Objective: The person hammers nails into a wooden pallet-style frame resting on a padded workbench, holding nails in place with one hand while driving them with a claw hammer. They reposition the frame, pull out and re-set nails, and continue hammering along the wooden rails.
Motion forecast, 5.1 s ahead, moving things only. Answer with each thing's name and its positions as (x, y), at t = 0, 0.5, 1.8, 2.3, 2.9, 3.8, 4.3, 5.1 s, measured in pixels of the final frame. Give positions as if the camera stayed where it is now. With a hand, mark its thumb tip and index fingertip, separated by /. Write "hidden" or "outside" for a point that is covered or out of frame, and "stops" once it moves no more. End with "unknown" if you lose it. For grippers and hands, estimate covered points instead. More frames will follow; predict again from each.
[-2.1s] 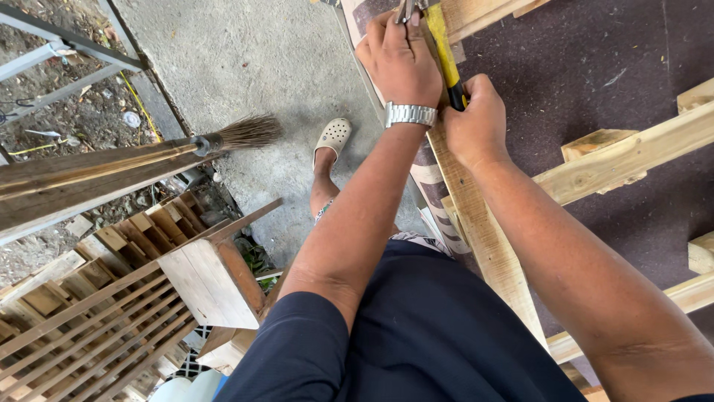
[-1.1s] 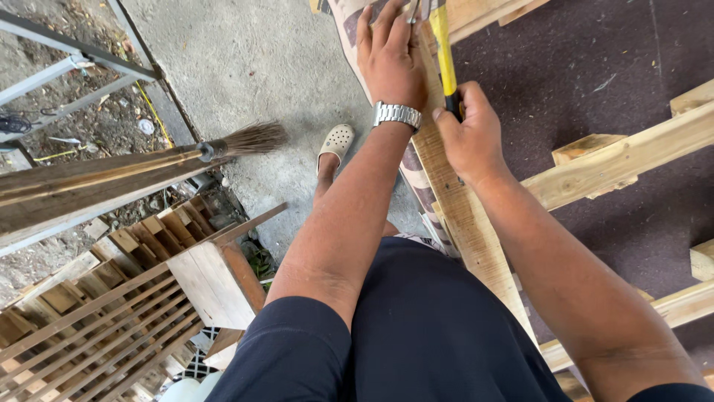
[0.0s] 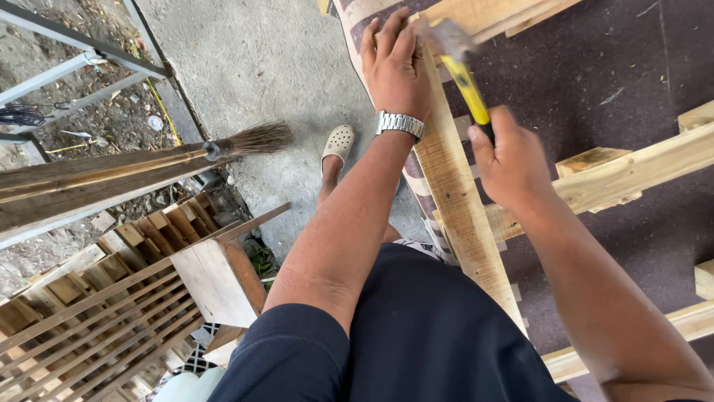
yellow-handled claw hammer: (469, 89) (532, 80) (473, 73) (616, 74) (469, 77) (574, 64) (666, 147) (470, 74)
left hand: (415, 44)/(421, 24) (442, 52)/(361, 4) (440, 56)/(360, 3) (441, 54)/(357, 0) (447, 53)/outside (439, 88)/(358, 29) stops
right hand: (478, 126)/(490, 125) (512, 128)/(517, 131) (482, 127)/(496, 122) (530, 116)/(525, 126) (474, 121)/(483, 119) (517, 120)/(522, 124) (543, 101)/(546, 100) (501, 120)/(517, 117)

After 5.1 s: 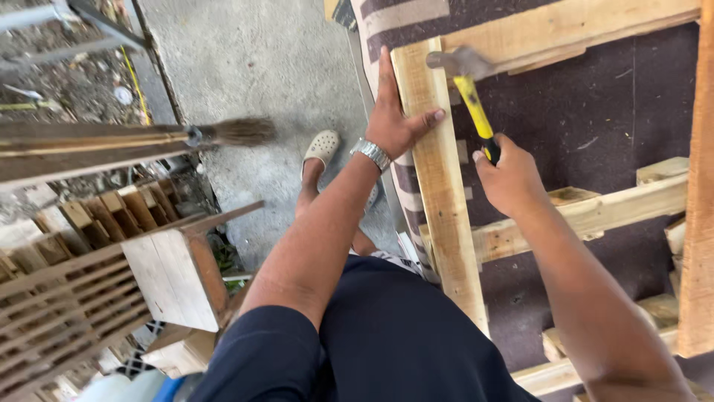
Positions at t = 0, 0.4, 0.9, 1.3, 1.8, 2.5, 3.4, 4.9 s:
yellow-handled claw hammer: (474, 107) (472, 97) (467, 108) (497, 160) (485, 214) (461, 186) (461, 182) (482, 179)
left hand: (445, 112)/(380, 46) (439, 118)/(377, 49) (437, 115)/(379, 45) (398, 96)/(391, 54) outside outside outside outside
right hand: (497, 153)/(510, 152) (492, 142)/(509, 140) (477, 148)/(496, 144) (483, 198)/(485, 201) (469, 234)/(479, 247) (441, 226)/(468, 235) (440, 221)/(463, 233) (452, 218)/(475, 229)

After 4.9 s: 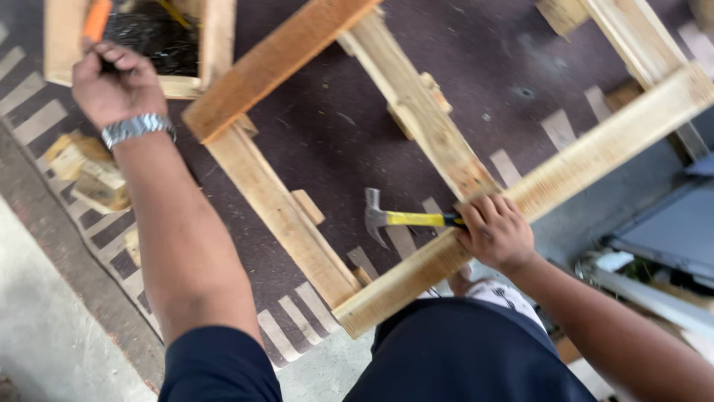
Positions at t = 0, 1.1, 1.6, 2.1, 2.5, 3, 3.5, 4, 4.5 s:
yellow-handled claw hammer: (413, 219) (557, 278) (551, 261) (533, 273) (530, 273) (582, 242) (560, 187) (560, 190) (565, 208)
left hand: (75, 27)/(72, 10) (492, 251)/(472, 225) stops
right hand: (458, 232)/(461, 209) (582, 319)/(581, 315) (569, 297)/(573, 304) (561, 309)/(564, 311) (548, 308)/(552, 316) (587, 274)/(572, 272) (559, 183)/(552, 183) (556, 182)/(551, 182) (555, 214)/(554, 211)

